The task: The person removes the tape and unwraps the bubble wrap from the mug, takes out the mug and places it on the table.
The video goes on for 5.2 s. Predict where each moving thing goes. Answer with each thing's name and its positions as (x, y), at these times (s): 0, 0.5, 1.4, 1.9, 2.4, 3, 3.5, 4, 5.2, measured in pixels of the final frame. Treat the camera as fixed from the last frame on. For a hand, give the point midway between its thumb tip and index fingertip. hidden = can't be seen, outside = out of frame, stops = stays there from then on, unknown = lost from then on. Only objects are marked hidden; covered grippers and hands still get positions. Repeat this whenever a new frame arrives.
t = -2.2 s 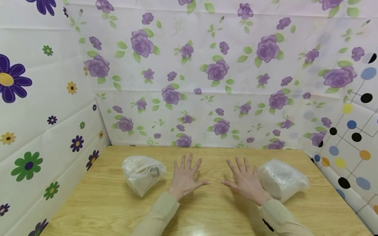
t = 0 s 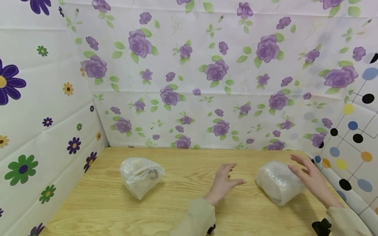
left hand: (238, 170) (250, 172) (258, 173) (261, 173) (262, 172) (266, 173) (267, 173) (266, 174) (258, 171)
right hand: (286, 158) (292, 162) (297, 169) (296, 172) (296, 173) (296, 174) (296, 175) (295, 174) (286, 172)

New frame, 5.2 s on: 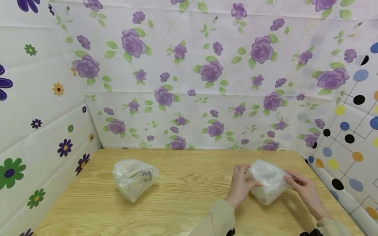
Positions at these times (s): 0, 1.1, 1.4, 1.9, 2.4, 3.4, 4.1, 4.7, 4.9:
bubble-wrapped mug: (268, 182) (252, 180) (245, 180) (238, 179) (230, 178) (213, 178) stops
left hand: (253, 172) (238, 171) (232, 170) (223, 170) (216, 170) (200, 170) (198, 170) stops
right hand: (280, 173) (265, 171) (259, 170) (250, 169) (242, 169) (225, 169) (223, 167) stops

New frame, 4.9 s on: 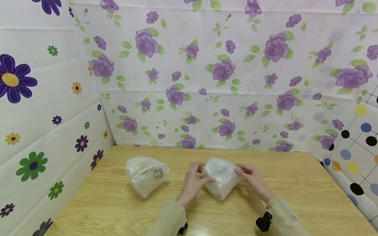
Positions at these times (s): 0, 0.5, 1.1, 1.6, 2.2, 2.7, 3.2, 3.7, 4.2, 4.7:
left hand: (208, 170) (207, 171) (207, 172) (206, 172) (207, 172) (207, 171) (203, 170) (201, 175) (201, 179) (203, 178)

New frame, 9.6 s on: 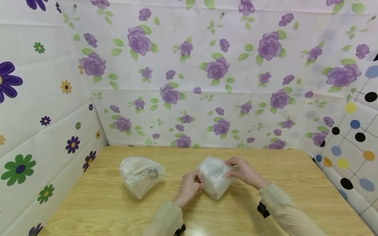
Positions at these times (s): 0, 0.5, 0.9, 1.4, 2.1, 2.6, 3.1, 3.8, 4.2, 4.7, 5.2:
left hand: (201, 182) (201, 184) (197, 185) (192, 178) (189, 169) (194, 168) (201, 168) (204, 169) stops
right hand: (221, 168) (221, 168) (220, 168) (221, 168) (221, 168) (221, 168) (221, 167) (222, 165) (223, 165) (223, 162) (226, 159)

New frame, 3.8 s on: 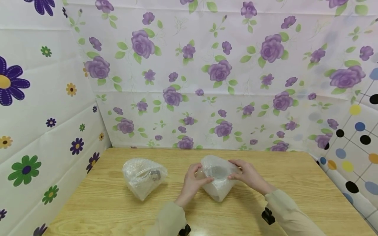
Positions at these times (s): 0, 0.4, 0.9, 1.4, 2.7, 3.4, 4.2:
right hand: (225, 167) (225, 167) (226, 164) (228, 161) (241, 156) (244, 161) (239, 163)

